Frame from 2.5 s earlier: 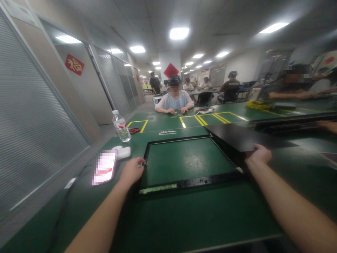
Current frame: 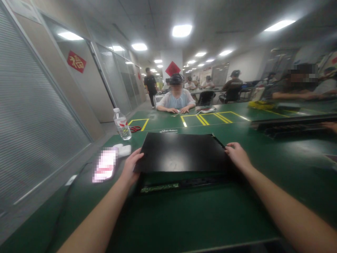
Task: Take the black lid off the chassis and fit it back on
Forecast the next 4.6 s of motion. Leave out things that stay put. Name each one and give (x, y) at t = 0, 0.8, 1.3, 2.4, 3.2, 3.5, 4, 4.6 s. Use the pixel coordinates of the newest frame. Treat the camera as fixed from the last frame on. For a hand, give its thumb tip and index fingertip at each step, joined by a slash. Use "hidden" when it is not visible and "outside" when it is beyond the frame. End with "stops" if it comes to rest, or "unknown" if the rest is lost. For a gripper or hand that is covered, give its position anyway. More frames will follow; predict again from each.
flat black lid panel: (182, 151) (184, 154) (183, 154) (185, 154) (185, 156) stops
left hand: (145, 154)/(145, 148) (149, 157)/(148, 152) (150, 159)/(151, 152) (149, 157)/(151, 151) (149, 159)/(149, 156) (149, 163)/(150, 160) stops

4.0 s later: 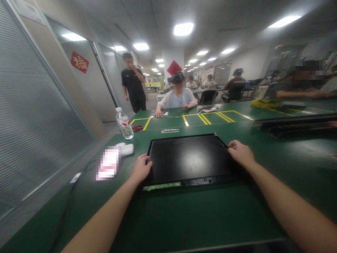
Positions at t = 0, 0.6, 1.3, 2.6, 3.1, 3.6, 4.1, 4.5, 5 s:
left hand: (151, 162)/(152, 160) (150, 162)/(152, 160) (156, 170)/(156, 162) (148, 183)/(152, 183) (147, 184)/(150, 185) (146, 183)/(149, 187) (147, 163)/(141, 166) (146, 164)/(145, 169) (144, 159)/(141, 163)

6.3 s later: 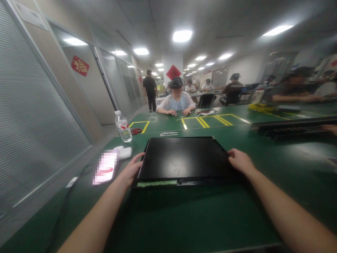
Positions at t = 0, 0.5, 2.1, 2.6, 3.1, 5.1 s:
flat black lid panel: (185, 157) (185, 156) (188, 144) (215, 140) (242, 135) (227, 136)
left hand: (150, 162)/(144, 154) (148, 161)/(146, 154) (142, 153)/(142, 145) (149, 158)/(145, 153) (147, 166)/(145, 161) (146, 164)/(146, 160)
right hand: (230, 158)/(227, 155) (231, 158)/(227, 155) (237, 142)/(227, 145) unknown

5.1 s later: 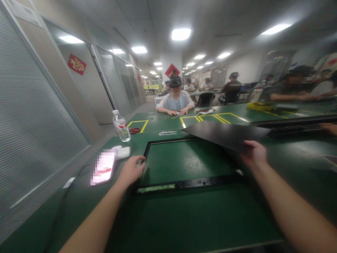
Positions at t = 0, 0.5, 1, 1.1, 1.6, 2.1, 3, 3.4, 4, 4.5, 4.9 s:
flat black lid panel: (226, 135) (204, 142) (179, 149) (176, 148) (179, 149) (181, 151) (175, 149) (181, 152) (183, 154) stops
left hand: (144, 163)/(145, 160) (141, 154)/(144, 154) (129, 152)/(132, 149) (126, 151)/(129, 148) (135, 153)/(138, 146) (140, 156)/(140, 150) (133, 157)/(132, 148) (142, 160)/(141, 152) (145, 161)/(143, 155) (147, 163)/(145, 157) (149, 162)/(146, 158)

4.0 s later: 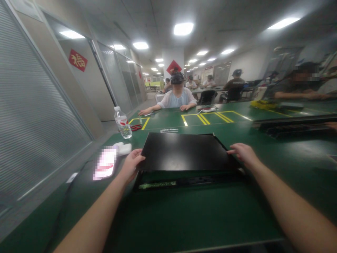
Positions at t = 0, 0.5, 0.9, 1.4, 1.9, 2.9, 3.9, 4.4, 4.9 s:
left hand: (147, 158)/(144, 152) (148, 160)/(146, 154) (150, 159)/(147, 155) (151, 159)/(148, 155) (151, 159)/(149, 152) (150, 159)/(149, 151) (147, 155)/(148, 150) (148, 159)/(149, 156) (151, 162)/(149, 158)

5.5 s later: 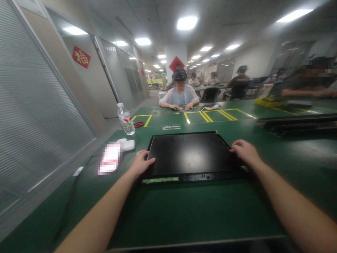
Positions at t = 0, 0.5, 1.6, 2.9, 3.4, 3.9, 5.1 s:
left hand: (154, 159)/(152, 155) (155, 160)/(152, 156) (154, 161)/(151, 156) (149, 177)/(155, 167) (147, 177)/(154, 162) (147, 177)/(152, 163) (150, 170)/(152, 161)

